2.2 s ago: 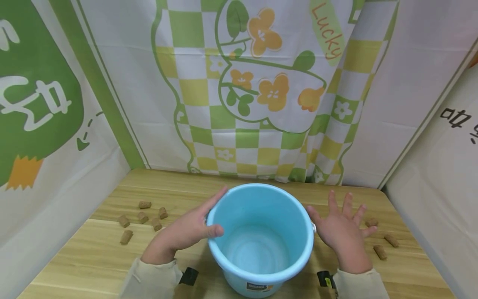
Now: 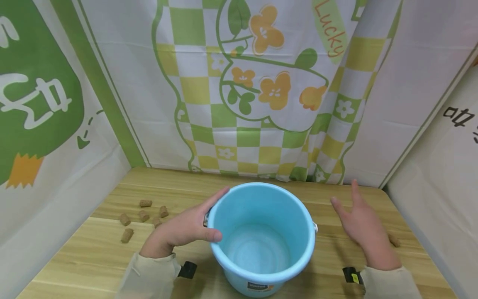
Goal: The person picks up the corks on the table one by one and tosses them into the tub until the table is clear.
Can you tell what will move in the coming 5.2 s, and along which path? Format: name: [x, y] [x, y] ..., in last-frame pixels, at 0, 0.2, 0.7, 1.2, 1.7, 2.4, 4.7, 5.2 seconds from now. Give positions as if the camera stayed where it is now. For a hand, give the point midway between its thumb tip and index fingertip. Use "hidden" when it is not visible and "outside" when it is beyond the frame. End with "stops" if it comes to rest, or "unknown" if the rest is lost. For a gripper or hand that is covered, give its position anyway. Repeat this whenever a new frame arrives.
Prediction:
right hand: [335, 188] [340, 188] [342, 187] [362, 185] [391, 188] [402, 213] [380, 234] [381, 234]

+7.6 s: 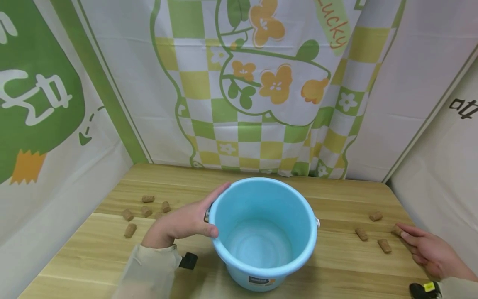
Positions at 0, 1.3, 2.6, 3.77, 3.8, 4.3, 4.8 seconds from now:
brown cork: [397, 231] [398, 231] [398, 231] [410, 203] [409, 201] [383, 178] [347, 175]
right hand: [387, 227] [389, 227] [388, 228] [402, 198] [401, 197] [377, 174] [341, 173]

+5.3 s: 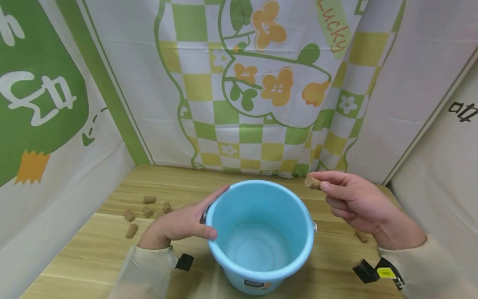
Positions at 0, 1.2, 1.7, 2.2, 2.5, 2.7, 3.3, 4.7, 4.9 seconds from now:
brown cork: [313, 183] [284, 194] [282, 196] [281, 196] [281, 196] [281, 196] [280, 196] [254, 240] [254, 240]
right hand: [307, 180] [277, 191] [275, 192] [274, 192] [275, 193] [274, 193] [274, 194] [281, 189] [286, 187]

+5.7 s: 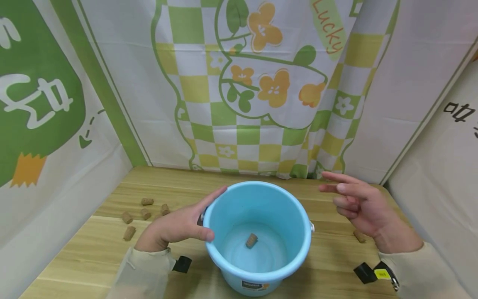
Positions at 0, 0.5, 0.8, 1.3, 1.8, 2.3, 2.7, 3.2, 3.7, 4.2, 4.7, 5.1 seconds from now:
right hand: [321, 181] [341, 179] [353, 178] [366, 183] [375, 196] [373, 212] [377, 223] [375, 230] [371, 239] [369, 241] [372, 236] [372, 236]

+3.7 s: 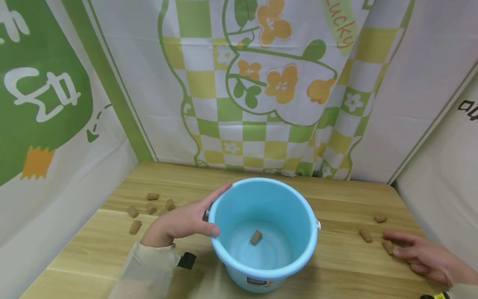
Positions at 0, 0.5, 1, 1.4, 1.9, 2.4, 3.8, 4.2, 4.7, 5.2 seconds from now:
brown cork: [389, 248] [389, 246] [388, 242] [388, 242] [389, 241] [389, 240] [390, 233] [390, 219] [375, 196] [350, 189]
right hand: [379, 239] [377, 241] [379, 237] [379, 237] [380, 235] [380, 234] [382, 227] [384, 214] [371, 191] [342, 186]

